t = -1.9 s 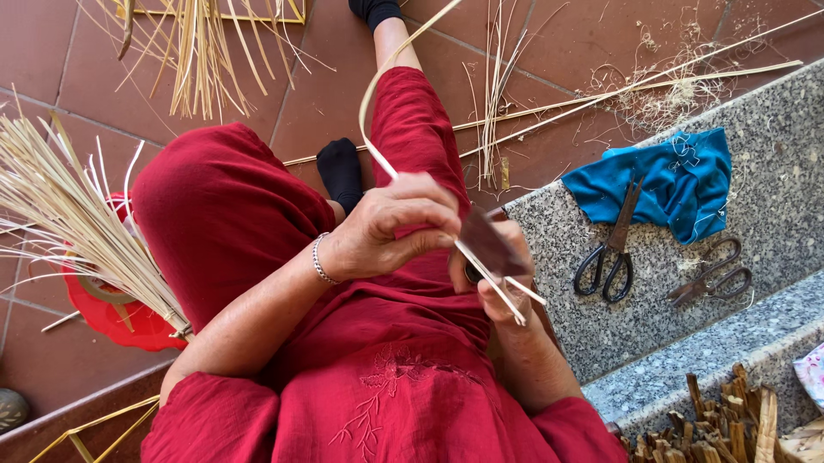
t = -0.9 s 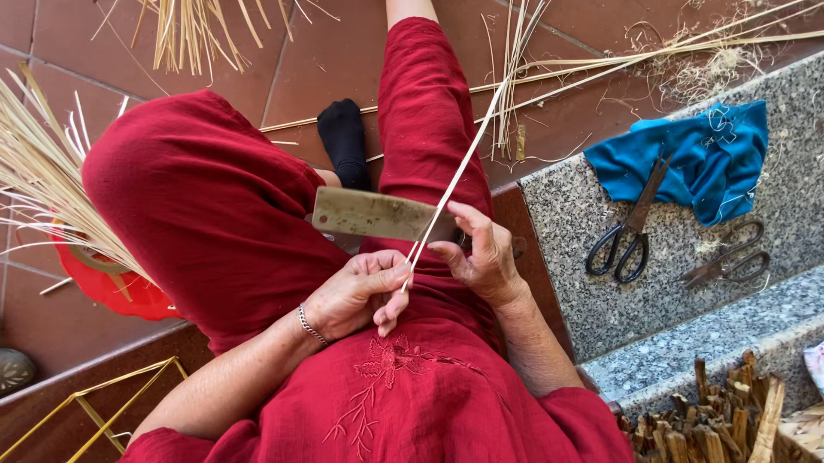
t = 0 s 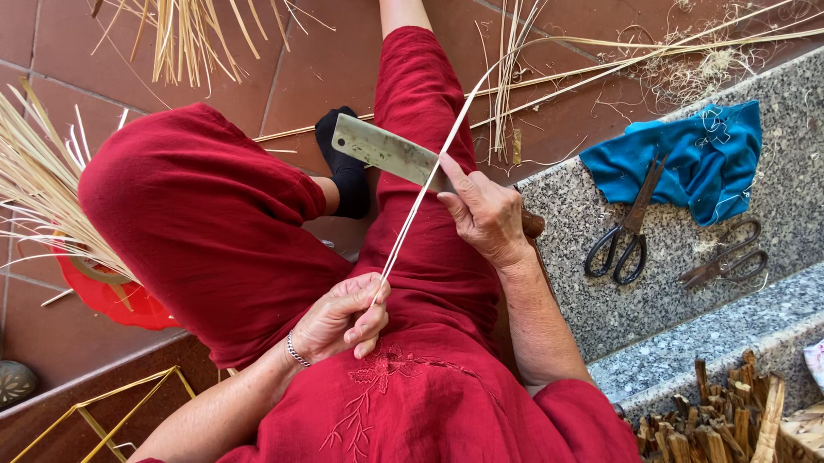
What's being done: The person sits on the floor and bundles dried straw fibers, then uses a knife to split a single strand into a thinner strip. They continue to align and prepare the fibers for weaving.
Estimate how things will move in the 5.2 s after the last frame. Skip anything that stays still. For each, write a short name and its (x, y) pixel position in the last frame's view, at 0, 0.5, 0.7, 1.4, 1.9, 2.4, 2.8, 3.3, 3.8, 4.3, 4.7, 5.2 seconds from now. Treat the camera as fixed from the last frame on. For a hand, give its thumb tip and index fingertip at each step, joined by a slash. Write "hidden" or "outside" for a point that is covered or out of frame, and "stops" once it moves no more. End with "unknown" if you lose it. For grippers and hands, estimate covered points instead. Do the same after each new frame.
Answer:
cleaver with wooden handle: (415, 165) (403, 181) (402, 182) (410, 190) (423, 182) (432, 169) (422, 180) (574, 42) (679, 158) (723, 332) outside (789, 202)
long pale straw strand: (444, 152) (429, 136) (438, 129) (451, 142) (461, 145) (470, 138) (468, 136) (609, 46) (594, 157) (525, 140) (515, 312) (559, 240)
left hand: (373, 285)/(375, 300) (410, 228)/(404, 218) (408, 215)/(400, 207) (393, 237)/(398, 245) (382, 252)/(392, 262) (370, 265)/(380, 275) (377, 247)/(391, 245) (435, 116)/(442, 94) (583, 152)/(597, 142) (482, 361)/(492, 332) (501, 329)/(516, 285) (556, 237)/(555, 227)
right hand: (437, 195)/(443, 154) (422, 206)/(422, 165) (419, 206)/(429, 165) (428, 210)/(448, 163) (441, 206)/(462, 169) (448, 195)/(468, 160) (444, 205)/(457, 160) (597, 68)/(566, 72) (669, 232)/(611, 167) (588, 449)/(524, 432) (658, 456)/(596, 429) (737, 277)/(687, 220)

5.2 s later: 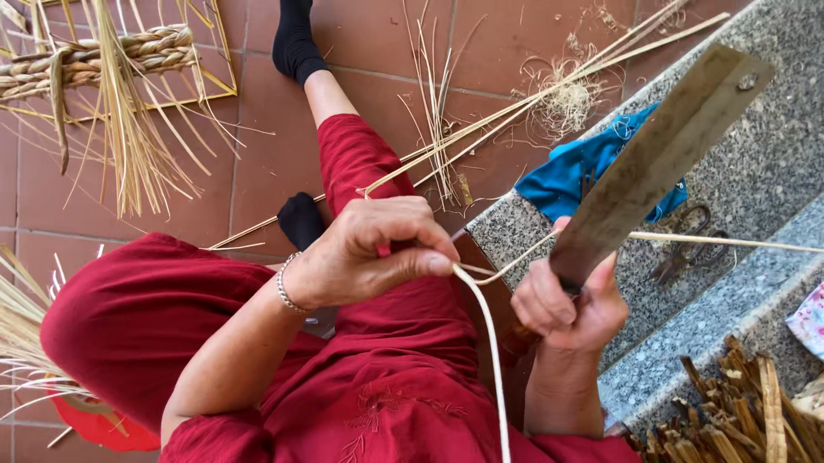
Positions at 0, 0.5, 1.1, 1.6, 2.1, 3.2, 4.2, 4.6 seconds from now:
cleaver with wooden handle: (631, 186) (617, 152) (496, 172) (511, 146) (521, 130) (549, 118) (532, 101) outside
long pale straw strand: (457, 268) (427, 202) (449, 186) (468, 166) (480, 145) (504, 98) (498, 109) (625, 7)
left hand: (443, 267)/(443, 258) (416, 197)/(417, 192) (434, 182)/(420, 174) (407, 167)/(413, 163) (433, 154)/(434, 155) (449, 107)/(455, 111) (428, 125)/(428, 108) (436, 46)/(429, 44)
right hand: (620, 258)/(562, 222) (635, 177)/(594, 155) (522, 221)/(475, 188) (533, 171)/(496, 170) (544, 136)/(517, 143) (572, 136)/(522, 120) (560, 134)/(509, 112) outside

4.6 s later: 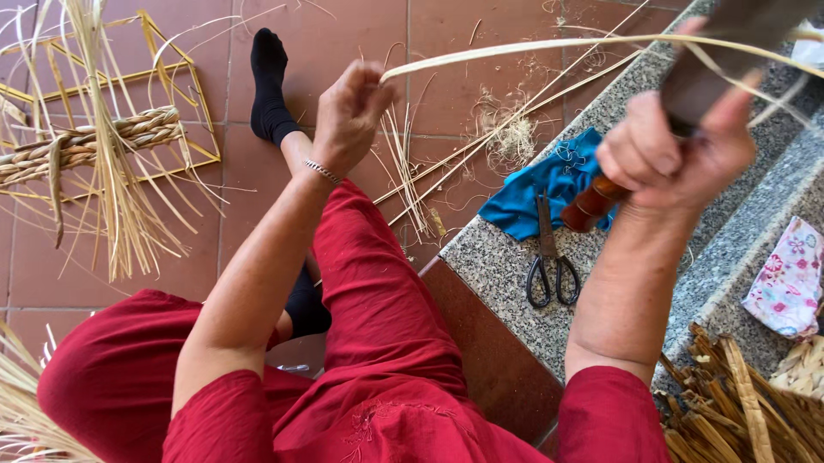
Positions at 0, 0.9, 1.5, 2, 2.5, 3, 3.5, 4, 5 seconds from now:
cleaver with wooden handle: (702, 77) (476, 148) (404, 392) (339, 312) (519, 189) (516, 203) (515, 225) (550, 195) (496, 205)
long pale straw strand: (515, 49) (442, 178) (352, 362) (364, 349) (436, 290) (554, 244) (551, 285) (463, 292) (444, 262)
left hand: (387, 93)/(381, 93) (405, 200)/(405, 175) (352, 333)/(353, 305) (350, 301)/(325, 269) (429, 279)/(386, 282) (469, 307)/(488, 284) (487, 348)/(444, 328) (414, 273)/(430, 240) (420, 263)/(386, 257)
right hand: (750, 90)/(677, 39) (497, 197)/(452, 186) (478, 366)/(414, 377) (496, 335)/(423, 352) (533, 253)/(474, 237) (531, 269)/(482, 252) (517, 292)/(480, 274) (555, 255)/(495, 226) (514, 258)/(472, 256)

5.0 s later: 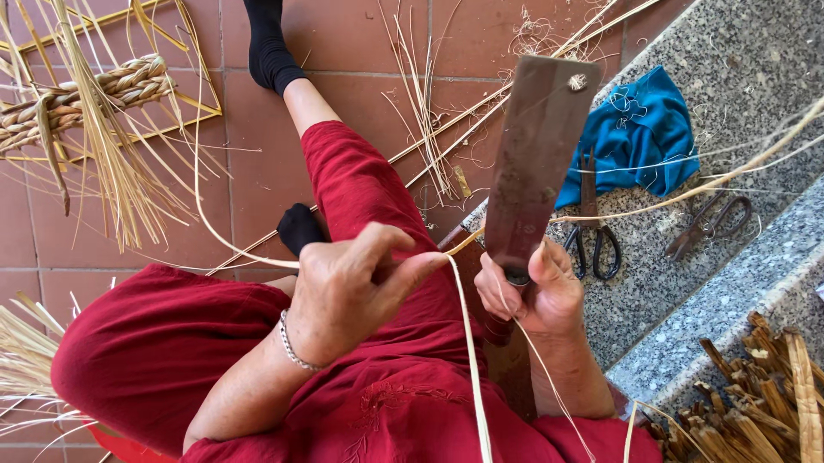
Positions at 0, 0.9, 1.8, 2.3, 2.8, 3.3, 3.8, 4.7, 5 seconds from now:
cleaver with wooden handle: (528, 186) (519, 149) (450, 166) (475, 130) (497, 115) (473, 133) (486, 218) (477, 260) (477, 260)
long pale straw strand: (463, 244) (479, 164) (513, 189) (531, 143) (547, 129) (556, 163) (604, 182) stops
thin pale straw strip: hidden hidden hidden hidden hidden hidden (480, 153) (484, 196) (468, 202)
left hand: (435, 262)/(394, 256) (394, 207)/(360, 215) (405, 205)/(390, 210) (396, 159)/(371, 167) (385, 139)/(363, 144) (383, 136)/(379, 136) (394, 123)/(394, 119) (400, 162)/(403, 161) (400, 164)/(402, 163)
right hand: (548, 252)/(497, 247) (542, 159)/(501, 157) (474, 190)/(445, 198) (485, 131)/(470, 141) (508, 111)/(488, 118) (488, 142)/(447, 139) (485, 253)/(521, 224) (578, 252)/(592, 232) (580, 254)/(606, 242)

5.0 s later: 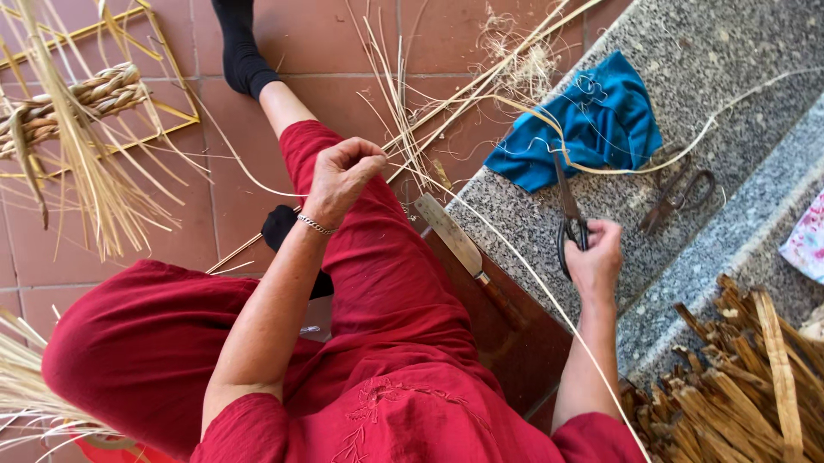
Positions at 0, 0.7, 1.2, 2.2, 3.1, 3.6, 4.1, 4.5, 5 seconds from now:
large black-handled scissors: (569, 215) (473, 227) (455, 231) (552, 213) (633, 219) (610, 243) (596, 257) stops
long pale straw strand: (573, 165) (573, 165) (573, 165) (573, 165) (573, 165) (573, 165) (573, 165) (634, 177) (550, 140)
thin pale straw strip: (451, 193) (428, 173) (444, 199) (392, 59) outside (334, 45) (356, 86) (387, 145) (389, 256)
left hand: (381, 159)/(383, 159) (387, 168)/(389, 173) (399, 183)/(398, 190) (296, 115)/(302, 117) (105, 138)/(108, 170) (157, 166)/(157, 171) (260, 241)/(254, 235) (265, 244)/(256, 233) (403, 208)/(399, 185)
right hand: (563, 240)/(586, 226) (486, 258)/(470, 209) (461, 256)/(446, 205) (523, 231)/(547, 211) (611, 265)/(588, 232) (589, 261)/(617, 252) (620, 238)/(623, 236) (655, 159)/(648, 167) (570, 128)/(564, 134)

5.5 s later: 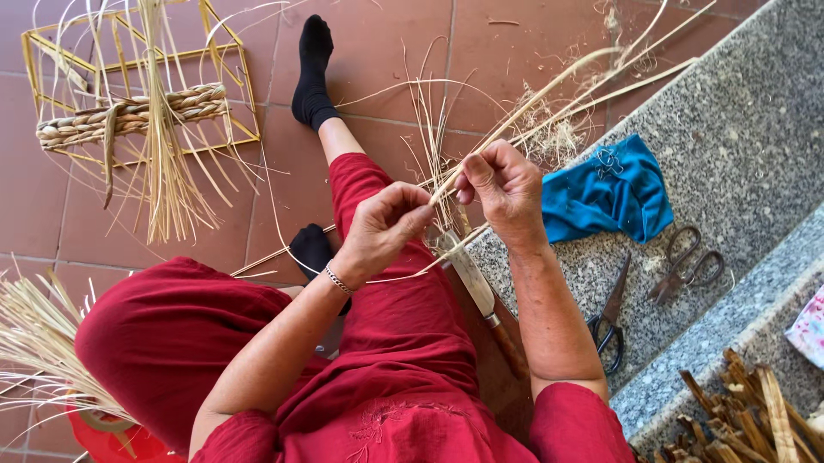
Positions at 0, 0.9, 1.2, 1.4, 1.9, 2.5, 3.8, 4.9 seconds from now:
long pale straw strand: (463, 167) (402, 154) (402, 163) (402, 169) (380, 153) (399, 164) (337, 131) (273, 153)
left hand: (427, 212)/(430, 203) (394, 192)/(402, 183) (395, 193)/(407, 190) (399, 194)/(410, 197) (378, 184)/(388, 174) (396, 193)/(407, 182) (319, 134)/(324, 140) (242, 108)/(251, 113)
right hand: (471, 162)/(471, 173) (420, 160)/(410, 147) (411, 168)/(406, 168) (410, 178)/(406, 172) (520, 115)/(512, 135) (415, 157)/(412, 167) (639, 146)/(636, 151) (601, 174)/(618, 138)

